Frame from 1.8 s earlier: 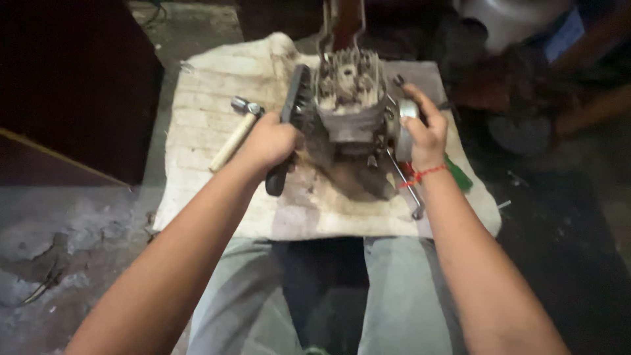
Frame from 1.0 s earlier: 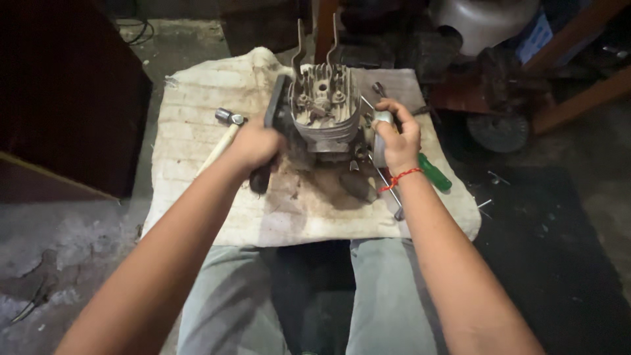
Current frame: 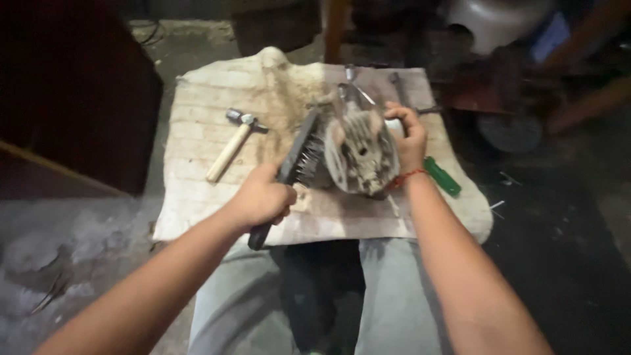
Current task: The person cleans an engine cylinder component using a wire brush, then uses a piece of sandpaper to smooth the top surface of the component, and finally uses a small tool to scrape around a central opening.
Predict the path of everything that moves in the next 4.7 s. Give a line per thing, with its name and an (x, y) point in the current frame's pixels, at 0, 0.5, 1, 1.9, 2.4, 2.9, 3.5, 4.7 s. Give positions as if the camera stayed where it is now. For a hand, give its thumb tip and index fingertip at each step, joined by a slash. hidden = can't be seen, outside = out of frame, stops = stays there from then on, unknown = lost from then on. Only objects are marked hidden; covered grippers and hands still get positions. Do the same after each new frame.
grey finned engine cylinder assembly: (359, 150) (338, 125) (356, 108) (343, 119) (332, 113) (330, 114) (325, 124) (335, 118)
dark grey wire brush: (293, 168) (301, 216) (323, 139) (390, 90) (372, 108) (369, 112) (365, 129) (371, 108)
left hand: (290, 193)/(298, 172) (308, 258)/(310, 235) (345, 166)/(333, 144) (353, 149)/(301, 48) (341, 137)/(302, 68) (342, 143)/(309, 70) (337, 151)/(317, 74) (345, 146)/(313, 72)
right hand: (381, 125)/(388, 116) (381, 110)/(375, 98) (374, 103)/(378, 96) (419, 147)/(420, 84) (379, 176)/(385, 103) (385, 188)/(386, 113) (384, 205)/(377, 133) (391, 187)/(388, 115)

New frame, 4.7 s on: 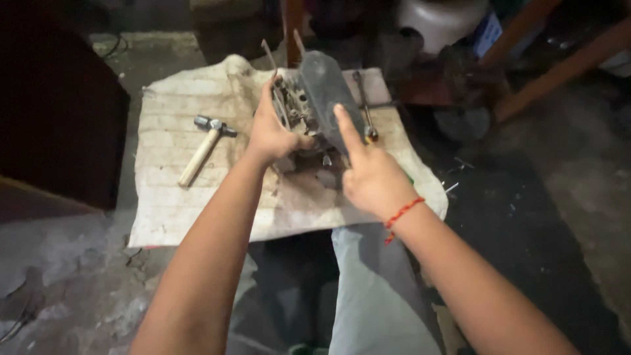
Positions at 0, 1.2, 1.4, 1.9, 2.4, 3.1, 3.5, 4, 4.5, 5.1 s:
grey finned engine cylinder assembly: (301, 116) (313, 124) (305, 125) (323, 120) (314, 113) (314, 118) (310, 115) (310, 122) stops
dark grey wire brush: (331, 104) (316, 114) (305, 89) (317, 121) (402, 113) (356, 114) (341, 92) (334, 85) (354, 131) (356, 120)
left hand: (312, 141)/(277, 75) (321, 138)/(294, 95) (320, 135)/(291, 94) (308, 122)/(288, 89) (318, 109)/(268, 47) (314, 65)/(281, 62) (313, 69)/(283, 62) (314, 80)/(290, 67) (312, 74)/(287, 67) (317, 74)/(287, 70)
right hand: (356, 174)/(347, 109) (330, 165)/(328, 120) (315, 130)/(313, 89) (337, 169)/(328, 128) (412, 138)/(413, 108) (362, 137)/(363, 112) (351, 108)/(351, 92) (352, 94)/(345, 86) (370, 154)/(368, 134) (363, 146)/(364, 125)

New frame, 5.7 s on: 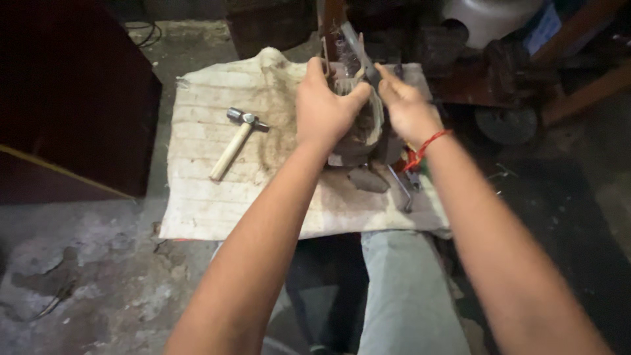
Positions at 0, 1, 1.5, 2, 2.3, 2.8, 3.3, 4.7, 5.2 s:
grey finned engine cylinder assembly: (357, 128) (363, 116) (358, 120) (363, 125) (366, 125) (342, 112) (327, 96) (320, 92) (356, 73)
dark grey wire brush: (363, 61) (400, 68) (425, 154) (444, 146) (436, 102) (451, 137) stops
small brown sandpaper piece: (368, 180) (368, 180) (368, 180) (368, 180) (368, 180) (368, 180) (364, 173) (360, 108) (417, 52)
left hand: (366, 79)/(335, 67) (370, 71)/(324, 42) (367, 69)/(328, 44) (378, 69)/(388, 35) (385, 69)/(384, 46) (330, 52)/(331, 41) (310, 43)/(299, 37) (332, 78)/(294, 35) outside
right hand: (376, 76)/(371, 60) (416, 78)/(399, 77) (439, 178)/(436, 150) (439, 162)/(435, 144) (431, 122)/(436, 110) (435, 174)/(439, 151) (364, 180)/(367, 175) (357, 108)/(359, 101) (420, 62)/(409, 56)

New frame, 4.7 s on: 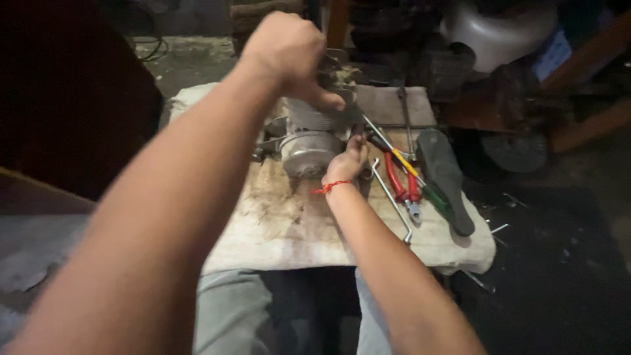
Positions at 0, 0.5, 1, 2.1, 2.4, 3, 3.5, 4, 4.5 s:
grey finned engine cylinder assembly: (315, 123) (351, 107) (328, 162) (304, 138) (301, 134) (280, 121) (288, 132) (296, 135) (290, 130)
small brown sandpaper piece: (357, 138) (412, 86) (367, 115) (311, 57) (317, 56) (340, 93) (320, 110) (316, 68) (319, 76)
left hand: (326, 113)/(288, 71) (366, 21)/(317, 1) (306, 66)/(251, 81) (288, 155)/(297, 87) (316, 171)/(308, 82) (297, 147)/(256, 74) (320, 146)/(274, 74) (333, 147)/(291, 74) (190, 120)/(186, 113)
right hand: (355, 137)/(357, 130) (416, 95)/(406, 88) (375, 90)/(374, 98) (318, 64)/(312, 55) (327, 61)/(324, 55) (351, 110)/(344, 104) (334, 112)/(324, 110) (327, 78)/(319, 75) (328, 72)/(321, 72)

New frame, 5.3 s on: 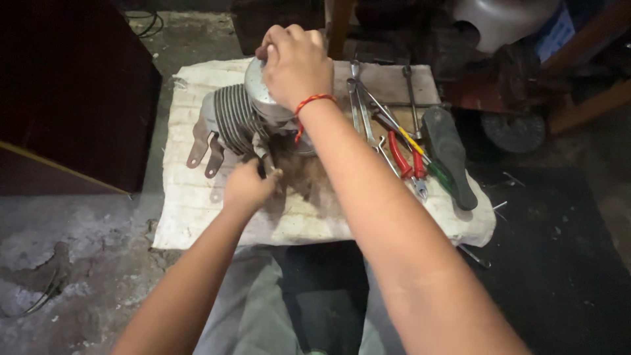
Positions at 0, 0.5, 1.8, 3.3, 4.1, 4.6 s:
grey finned engine cylinder assembly: (254, 110) (260, 102) (292, 103) (296, 104) (289, 105) (288, 102)
dark grey wire brush: (448, 155) (448, 155) (445, 146) (272, 175) (262, 176) (262, 176)
small brown sandpaper piece: (262, 53) (262, 52) (468, 146) (297, 162) (321, 79) (323, 82)
hammer with pale wooden handle: (261, 158) (271, 179) stops
left hand: (280, 177)/(260, 172) (279, 138)/(244, 88) (314, 109)/(285, 43) (325, 118)/(306, 44) (310, 128)/(277, 47) (312, 123)/(280, 47)
right hand: (273, 47)/(271, 51) (271, 48)/(267, 53) (437, 166)/(478, 145) (272, 175)/(297, 157) (330, 84)/(323, 79) (330, 94)/(316, 91)

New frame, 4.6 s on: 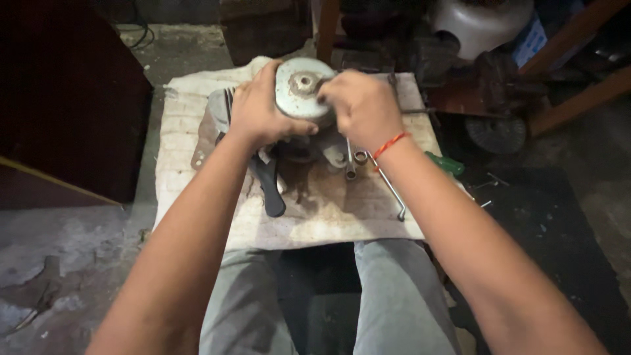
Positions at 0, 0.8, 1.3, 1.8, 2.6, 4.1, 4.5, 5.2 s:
small brown sandpaper piece: (323, 92) (298, 91) (312, 109) (294, 114) (282, 88) (264, 63) (282, 67) (279, 91)
left hand: (313, 130)/(281, 59) (304, 128)/(279, 61) (309, 130)/(275, 61) (304, 125)/(281, 62) (307, 119)/(290, 66) (278, 60)/(265, 56) (287, 64)/(272, 50) (305, 134)/(274, 97)
right hand: (330, 103)/(317, 99) (311, 108)/(296, 103) (319, 115)/(310, 105) (302, 119)/(296, 110) (286, 77)/(295, 69) (296, 66)/(297, 56) stops

